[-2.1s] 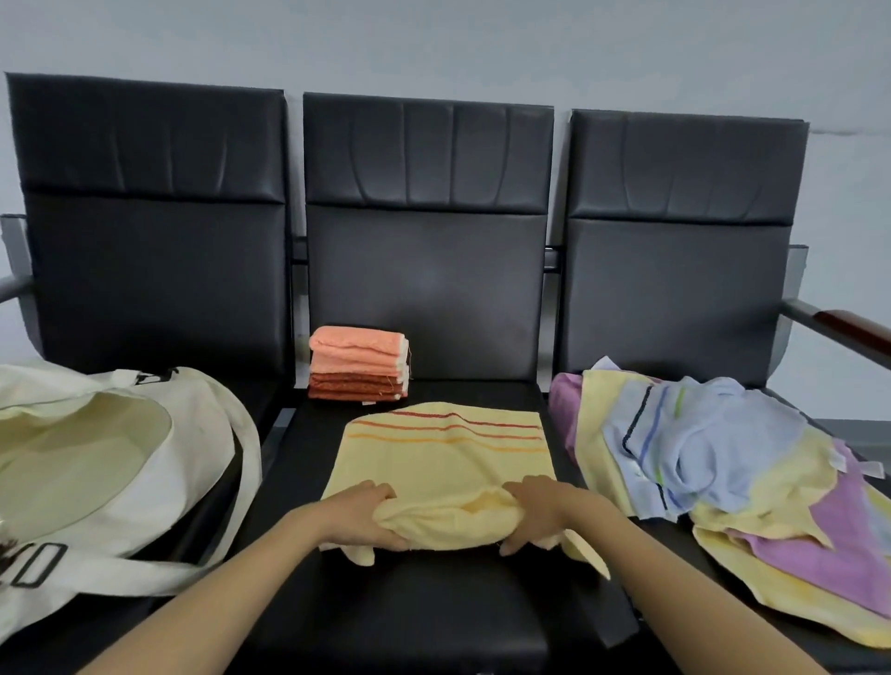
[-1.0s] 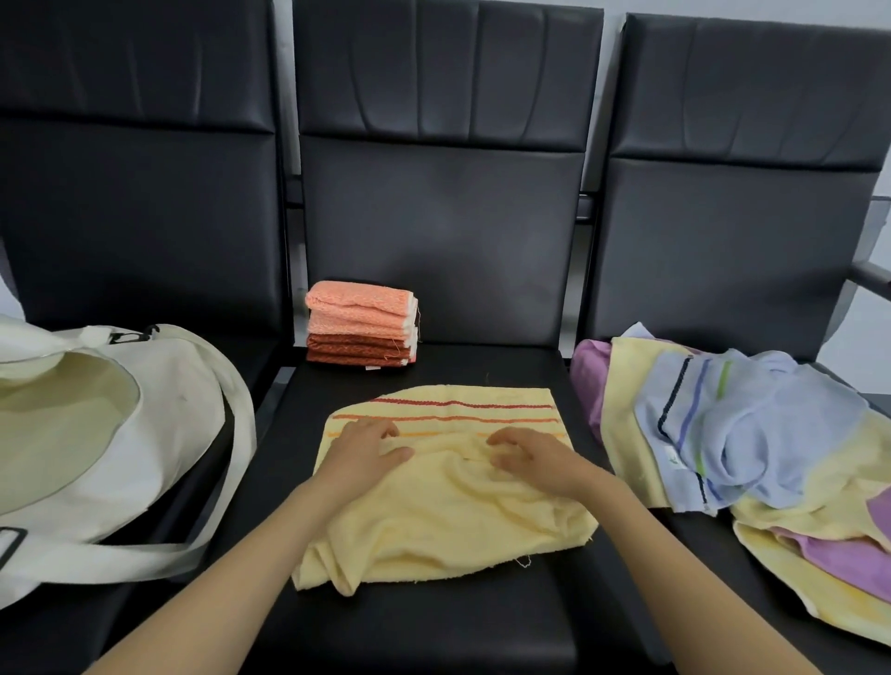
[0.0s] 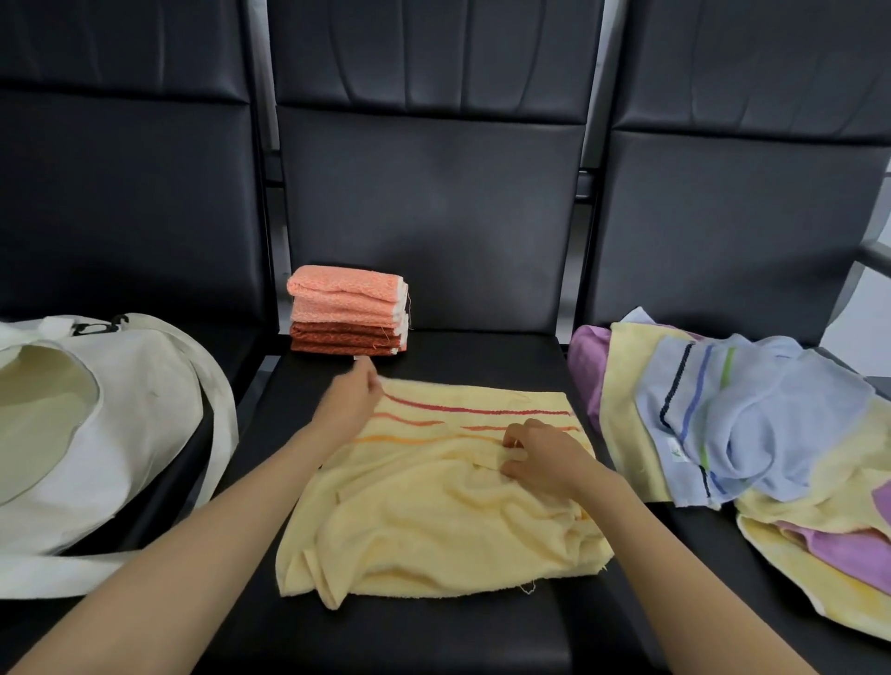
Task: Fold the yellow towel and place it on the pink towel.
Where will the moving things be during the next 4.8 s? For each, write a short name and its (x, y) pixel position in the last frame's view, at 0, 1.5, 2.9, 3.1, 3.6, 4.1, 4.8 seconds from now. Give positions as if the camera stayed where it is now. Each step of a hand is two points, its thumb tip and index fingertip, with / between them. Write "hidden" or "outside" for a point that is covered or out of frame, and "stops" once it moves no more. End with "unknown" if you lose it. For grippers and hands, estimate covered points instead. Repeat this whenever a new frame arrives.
yellow towel with red stripes: (443, 494) (444, 499) (438, 505) (437, 505) (458, 411) (492, 289) (457, 317)
left hand: (379, 383)/(375, 385) (335, 438)/(340, 448) (338, 389)/(328, 389) (339, 400)/(324, 387) (330, 274)/(321, 287) (284, 139)/(298, 182) (264, 194)/(288, 218)
right hand: (500, 458)/(498, 435) (521, 453)/(519, 450) (547, 395)/(548, 390) (548, 401)/(551, 391) (625, 304)/(623, 306) (748, 170)/(725, 204) (662, 235)/(632, 237)

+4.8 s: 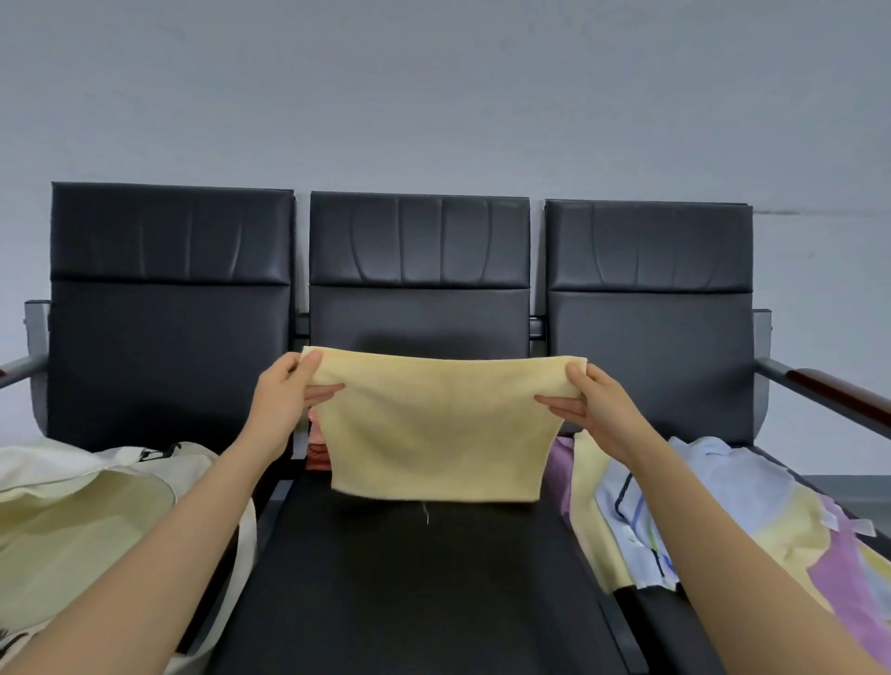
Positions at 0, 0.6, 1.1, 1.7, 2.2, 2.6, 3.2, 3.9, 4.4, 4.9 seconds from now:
yellow towel with red stripes: (440, 427) (443, 584) (441, 584) (441, 592) (428, 578) (434, 563) (450, 583) stops
left hand: (318, 355)/(328, 368) (327, 506)/(322, 522) (333, 515)/(321, 532) (350, 529)/(320, 532) (348, 521)/(356, 495) (424, 529)/(431, 478) (480, 556)/(476, 506) (447, 552)/(440, 525) (434, 552)/(427, 520) (425, 563)/(389, 562)
right hand: (568, 368)/(553, 368) (558, 502)/(557, 512) (544, 512)/(546, 519) (546, 526)/(549, 522) (458, 603)/(455, 549) (410, 606)/(416, 547) (495, 536)/(489, 558) (506, 562)/(508, 541) (455, 553)/(468, 520) (469, 565)/(505, 552)

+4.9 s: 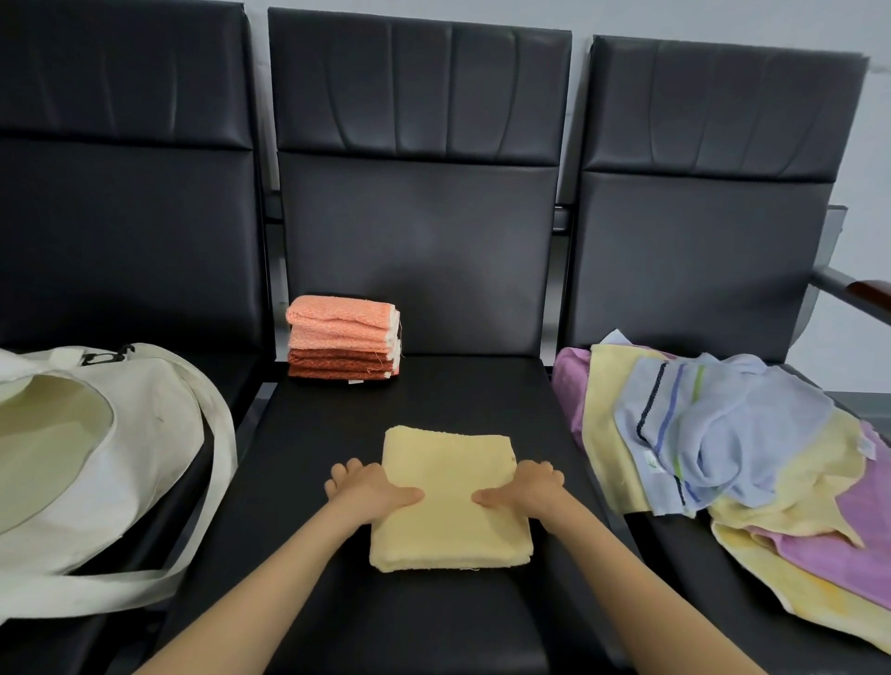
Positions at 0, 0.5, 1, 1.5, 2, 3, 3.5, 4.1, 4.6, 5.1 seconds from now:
yellow towel with red stripes: (450, 500) (450, 489) (432, 446) (413, 445) (447, 443) (462, 439) (444, 402) (344, 285) (340, 296) (343, 297)
left hand: (423, 484)/(383, 478) (424, 467)/(414, 453) (427, 412)/(432, 389) (393, 404)/(391, 390) (407, 462)/(406, 390) (411, 416)/(398, 397) (403, 415)/(412, 404) (302, 293)/(318, 282) (302, 302)/(309, 289) (329, 323)/(330, 301)
right hand: (472, 488)/(511, 472) (476, 475)/(483, 453) (471, 423)/(428, 464) (469, 431)/(473, 408) (475, 464)/(478, 404) (509, 411)/(508, 410) (490, 402)/(478, 400) (378, 288)/(372, 274) (371, 309)/(375, 287) (398, 326)/(407, 289)

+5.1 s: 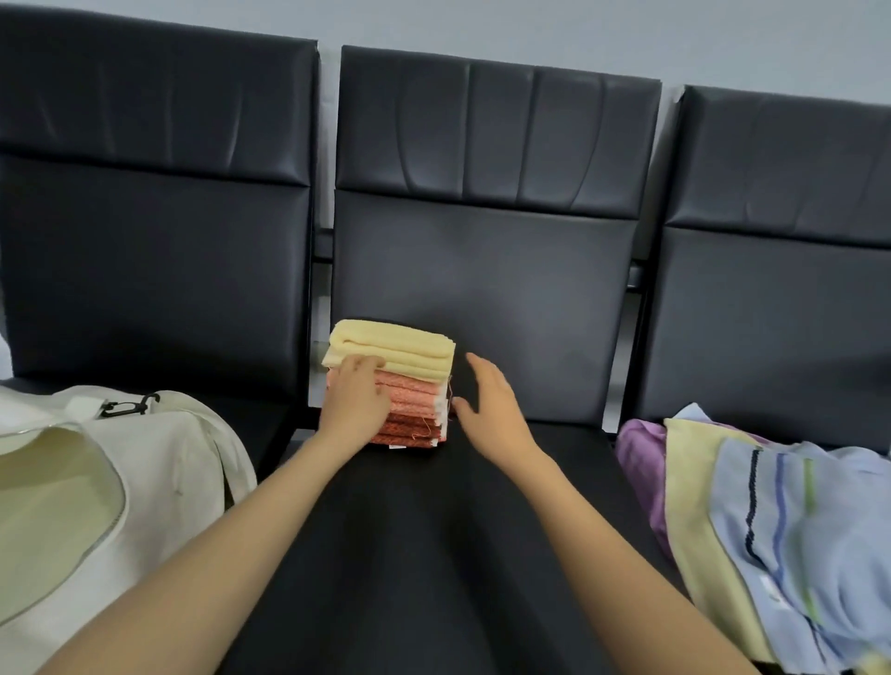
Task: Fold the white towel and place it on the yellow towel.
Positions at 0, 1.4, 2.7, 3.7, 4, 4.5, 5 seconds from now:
bluish-white striped towel: (810, 540) (771, 520) (535, 471) (510, 480) (504, 494) (490, 531) (502, 535)
left hand: (378, 384)/(380, 356) (795, 545)/(814, 558) (606, 432)/(600, 448) (493, 573)/(468, 510) (465, 534)/(459, 517) (469, 525)/(463, 525) (504, 550)/(498, 526)
right hand: (458, 393)/(469, 349) (883, 543)/(841, 551) (677, 507)/(658, 490) (536, 581)/(549, 573) (578, 505)/(577, 517) (600, 529)/(602, 522) (518, 628)/(556, 619)

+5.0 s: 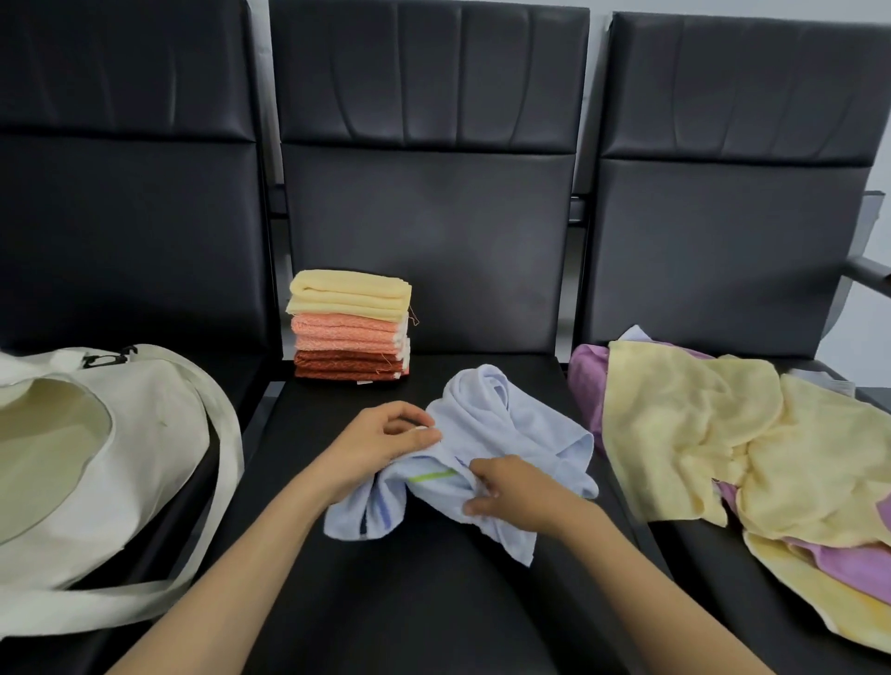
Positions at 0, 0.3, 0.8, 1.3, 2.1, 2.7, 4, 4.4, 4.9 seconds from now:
bluish-white striped towel: (471, 457) (474, 445) (489, 462) (488, 461) (472, 461) (477, 467) (456, 482) (466, 461) (475, 501)
left hand: (440, 440)/(437, 425) (419, 476)/(401, 475) (419, 479)/(403, 475) (430, 530)/(427, 483) (459, 467)/(440, 444) (437, 438)/(430, 436) (408, 455)/(429, 401) (372, 470)/(399, 433) (412, 538)/(419, 497)
right hand: (461, 505)/(488, 493) (483, 450)/(512, 450) (522, 416)/(528, 440) (508, 527)/(532, 504) (541, 439)/(521, 428) (494, 501)/(490, 466) (526, 468)/(495, 403) (552, 454)/(521, 421) (535, 506)/(530, 492)

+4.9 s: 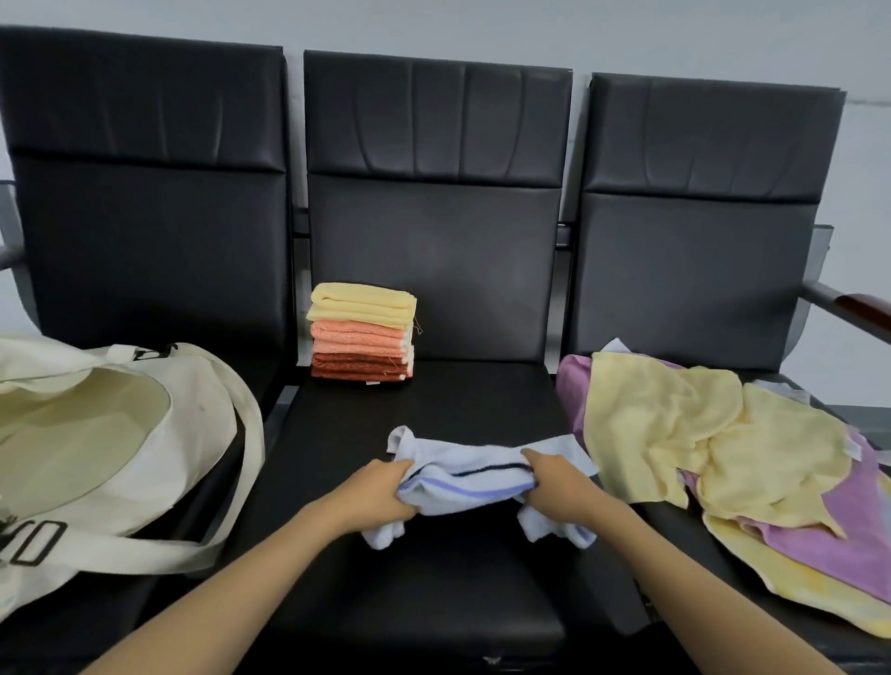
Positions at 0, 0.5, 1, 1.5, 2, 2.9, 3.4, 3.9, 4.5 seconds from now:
bluish-white striped towel: (469, 479) (448, 366) (441, 410) (445, 484) (445, 487) (448, 523) (450, 517) (449, 524) (451, 441)
left hand: (415, 506)/(421, 474) (392, 324)/(391, 312) (388, 434)/(387, 423) (399, 498)/(375, 487) (376, 442)/(378, 445) (421, 430)/(429, 427) (361, 418)/(358, 418) (356, 442)/(348, 424) (350, 347)/(347, 351)
right hand: (520, 484)/(517, 474) (539, 324)/(527, 309) (518, 422)/(503, 401) (479, 492)/(489, 476) (505, 447)/(499, 437) (448, 449)/(446, 438) (530, 440)/(537, 442) (537, 450)/(539, 438) (574, 368)/(588, 374)

